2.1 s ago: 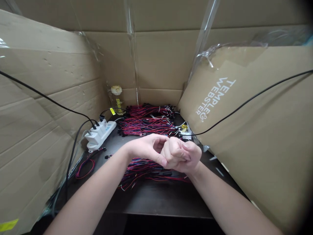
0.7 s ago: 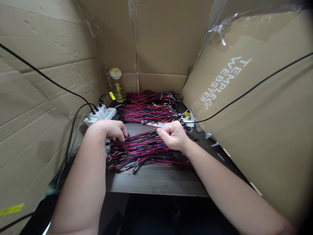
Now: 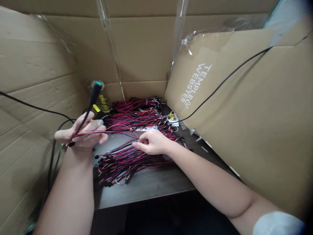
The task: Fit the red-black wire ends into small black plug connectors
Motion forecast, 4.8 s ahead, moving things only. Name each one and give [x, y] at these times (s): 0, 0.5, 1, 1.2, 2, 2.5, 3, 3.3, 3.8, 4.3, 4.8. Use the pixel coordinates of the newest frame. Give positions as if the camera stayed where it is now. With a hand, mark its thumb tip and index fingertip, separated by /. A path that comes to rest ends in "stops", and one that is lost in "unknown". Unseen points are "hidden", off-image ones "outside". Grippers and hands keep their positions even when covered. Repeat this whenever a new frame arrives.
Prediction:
red-black wire harness with black plugs: [110, 133] [120, 130] [144, 148] [140, 155] [152, 153] [149, 148] [135, 140] [133, 140] [131, 139] [133, 141] [134, 145]
left hand: [70, 135]/[79, 126] [88, 146]/[100, 136] [111, 141]/[114, 134] [111, 136]/[112, 130] [138, 135]/[134, 129] [128, 120]/[126, 123] [111, 109]/[110, 114] [100, 107]/[99, 111] [94, 106]/[94, 111] [97, 107]/[96, 112] [114, 114]/[110, 117]
right hand: [133, 145]/[143, 147] [148, 117]/[155, 114] [163, 108]/[160, 111] [162, 108]/[148, 124] [135, 135]/[135, 138] [138, 133]/[138, 130] [141, 150]/[155, 152] [150, 155]/[148, 155] [149, 157]/[148, 159] [146, 147]/[146, 146] [139, 141]/[141, 137]

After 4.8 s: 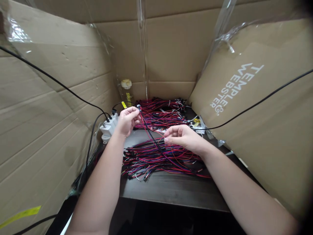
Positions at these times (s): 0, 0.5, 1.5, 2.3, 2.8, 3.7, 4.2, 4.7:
red-black wire harness with black plugs: [157, 145] [162, 148] [156, 150] [154, 152] [157, 151] [160, 152] [161, 153] [162, 156]
left hand: [142, 112]/[138, 115] [147, 115]/[145, 118] [146, 118]/[144, 119] [148, 121]/[147, 122] [155, 122]/[151, 124] [156, 120]/[152, 123] [157, 121]/[153, 123] [161, 124]/[156, 126]
right hand: [164, 142]/[165, 138] [170, 143]/[167, 135] [170, 159]/[163, 157] [167, 154]/[160, 147] [163, 148]/[163, 145] [162, 145]/[163, 145] [163, 149]/[161, 142] [163, 150]/[161, 147]

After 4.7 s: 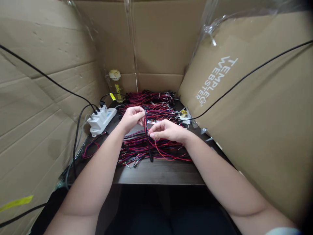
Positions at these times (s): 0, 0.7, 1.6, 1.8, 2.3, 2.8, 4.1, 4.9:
red-black wire harness with black plugs: [149, 144] [151, 138] [150, 139] [151, 138] [151, 138] [150, 138] [157, 133] [156, 131]
left hand: [148, 114]/[144, 116] [141, 110]/[138, 113] [138, 108]/[136, 113] [139, 109]/[137, 113] [140, 108]/[137, 112] [143, 108]/[140, 113] [152, 117]/[146, 120] [153, 118]/[150, 118]
right hand: [149, 137]/[148, 136] [147, 138]/[149, 135] [150, 128]/[147, 131] [150, 129]/[151, 133] [148, 125]/[146, 124] [146, 126]/[148, 128] [152, 121]/[154, 124] [151, 119]/[154, 123]

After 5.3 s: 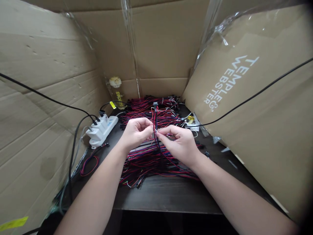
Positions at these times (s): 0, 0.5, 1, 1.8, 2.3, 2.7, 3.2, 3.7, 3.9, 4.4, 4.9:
red-black wire harness with black plugs: [159, 150] [159, 144] [156, 148] [159, 151] [154, 155] [151, 161] [156, 160] [153, 159] [152, 161] [159, 169] [166, 159]
left hand: [155, 127]/[152, 130] [150, 122]/[146, 130] [156, 125]/[152, 131] [152, 122]/[157, 115] [154, 128]/[154, 132] [157, 139]/[153, 145] [159, 142]/[159, 142] [159, 139]/[158, 143] [159, 140]/[156, 145] [163, 151]/[153, 156] [158, 138]/[161, 138]
right hand: [157, 134]/[156, 136] [158, 135]/[157, 127] [152, 135]/[151, 133] [159, 134]/[159, 137] [159, 134]/[162, 139] [157, 147]/[159, 148] [159, 144]/[164, 146] [158, 148]/[165, 148] [158, 148]/[164, 148] [160, 156]/[164, 154] [164, 139]/[166, 141]

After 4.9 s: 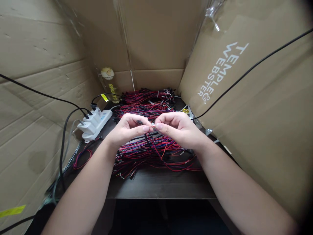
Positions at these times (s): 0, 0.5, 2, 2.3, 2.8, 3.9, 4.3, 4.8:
left hand: [149, 129]/[152, 129] [153, 129]/[152, 132] [152, 129]/[149, 133] [149, 125]/[150, 129] [150, 123]/[147, 129] [145, 131]/[141, 135] [146, 134]/[144, 139] [146, 136]/[144, 141]
right hand: [152, 128]/[156, 131] [151, 133]/[154, 135] [147, 132]/[152, 132] [149, 127]/[152, 129] [150, 129]/[154, 129] [154, 134]/[155, 136] [155, 135]/[154, 136] [154, 136]/[155, 138]

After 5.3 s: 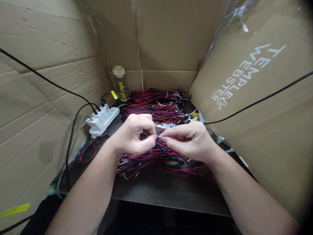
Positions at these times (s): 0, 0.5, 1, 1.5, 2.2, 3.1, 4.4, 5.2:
red-black wire harness with black plugs: [165, 153] [169, 152] [171, 156] [160, 130] [151, 107] [153, 114] hidden hidden
left hand: [154, 137]/[150, 143] [155, 132]/[153, 136] [164, 130]/[162, 123] [177, 160]/[187, 129] [121, 115]/[123, 117] [124, 114]/[128, 113] [136, 139]/[139, 138] [138, 136]/[139, 136]
right hand: [164, 139]/[161, 142] [167, 133]/[160, 130] [156, 140]/[166, 142] unknown

